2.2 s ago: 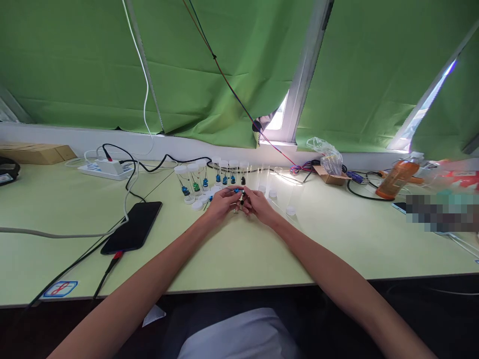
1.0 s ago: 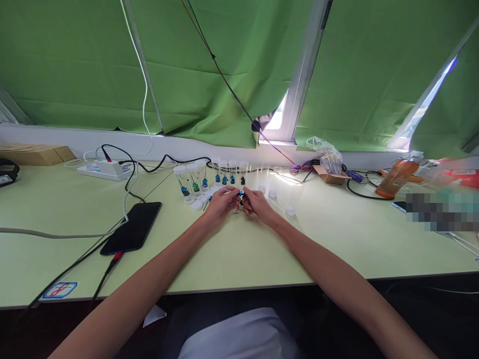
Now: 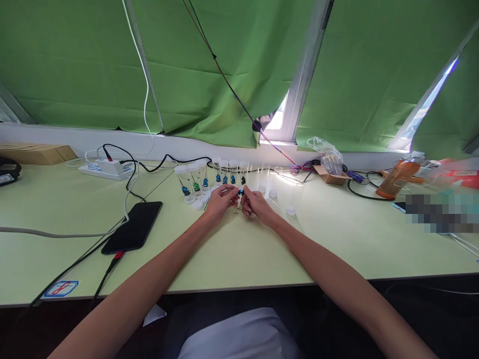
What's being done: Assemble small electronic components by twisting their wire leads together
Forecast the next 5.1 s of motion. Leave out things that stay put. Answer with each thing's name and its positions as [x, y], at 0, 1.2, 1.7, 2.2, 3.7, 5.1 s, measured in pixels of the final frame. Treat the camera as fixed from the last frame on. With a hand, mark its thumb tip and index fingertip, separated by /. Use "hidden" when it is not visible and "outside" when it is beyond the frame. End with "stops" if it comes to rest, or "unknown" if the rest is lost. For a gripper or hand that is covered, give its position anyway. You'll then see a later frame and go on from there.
right hand: [244, 182]/[245, 203] [248, 180]/[241, 187] [241, 186]/[234, 195] [240, 187]/[239, 206] [241, 186]/[238, 212] [238, 189]/[237, 213]

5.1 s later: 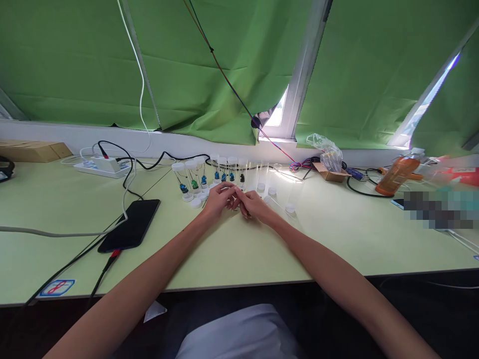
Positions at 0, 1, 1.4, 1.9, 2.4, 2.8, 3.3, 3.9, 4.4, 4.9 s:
right hand: [237, 187]/[236, 211] [241, 182]/[238, 208] [242, 182]/[241, 205] [243, 181]/[238, 207] [243, 182]/[238, 210] [243, 182]/[238, 210] [245, 179]/[239, 208] [248, 176]/[241, 202] [248, 175]/[242, 197] [245, 178]/[243, 192]

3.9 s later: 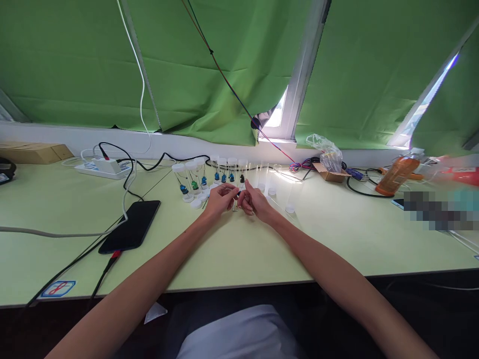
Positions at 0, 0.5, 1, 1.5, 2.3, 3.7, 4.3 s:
right hand: [248, 177]/[241, 203] [248, 176]/[242, 198] [245, 179]/[243, 193] [240, 185]/[238, 187] [233, 193]/[233, 199] [235, 190]/[240, 196] [236, 189]/[240, 197]

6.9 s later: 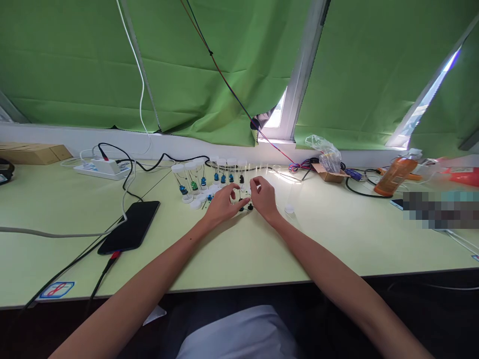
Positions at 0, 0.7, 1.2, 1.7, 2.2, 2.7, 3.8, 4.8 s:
clear plastic tube: [251, 174] [251, 174] [251, 174] [250, 176] [250, 178] [253, 180] [237, 182] [232, 184]
left hand: [249, 200]/[241, 190] [249, 200]/[242, 192] [249, 200]/[243, 192] [249, 200]/[243, 193] [249, 200]/[243, 193] [249, 199]/[243, 193] [235, 193]/[233, 180] [232, 192]/[229, 183]
right hand: [253, 181]/[250, 185] [260, 183]/[258, 168] [253, 188]/[248, 174] [255, 186]/[248, 176] [255, 185]/[248, 181] [260, 182]/[253, 179] [248, 187]/[243, 181] [239, 192]/[237, 178]

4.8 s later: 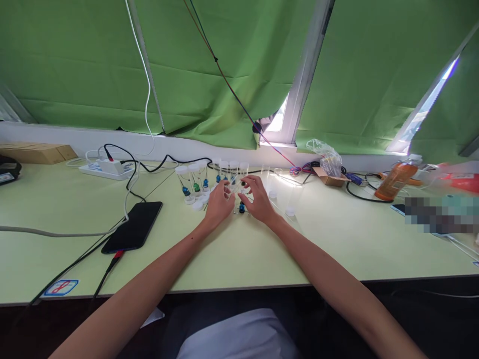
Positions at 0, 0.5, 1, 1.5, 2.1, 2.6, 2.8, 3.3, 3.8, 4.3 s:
blue component with wire leads: [242, 208] [242, 208] [243, 205] [243, 205] [242, 204] [247, 199] [250, 195] [251, 190] [250, 190] [245, 193]
clear plastic tube: [235, 186] [233, 190] [232, 193] [233, 195] [234, 196] [235, 195] [235, 195] [239, 194] stops
left hand: [234, 194]/[232, 185] [234, 195]/[232, 187] [235, 197]/[233, 191] [236, 200]/[235, 194] [236, 200]/[235, 194] [236, 201]/[235, 195] [235, 202]/[235, 195] [233, 205]/[236, 196] [236, 205]/[239, 197] [239, 205]/[241, 198]
right hand: [241, 194]/[239, 181] [241, 192]/[239, 192] [243, 191]/[242, 195] [242, 192]/[240, 194] [249, 184]/[250, 189] [254, 180]/[253, 183] [256, 180]/[254, 182] [267, 175]/[265, 178] [267, 175]/[266, 179] [263, 176]/[263, 180]

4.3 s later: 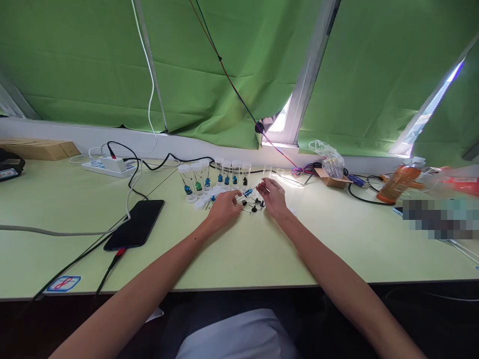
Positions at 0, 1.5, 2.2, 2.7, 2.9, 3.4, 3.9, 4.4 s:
right hand: [265, 176]/[265, 180] [260, 179]/[259, 183] [259, 180]/[262, 181] stops

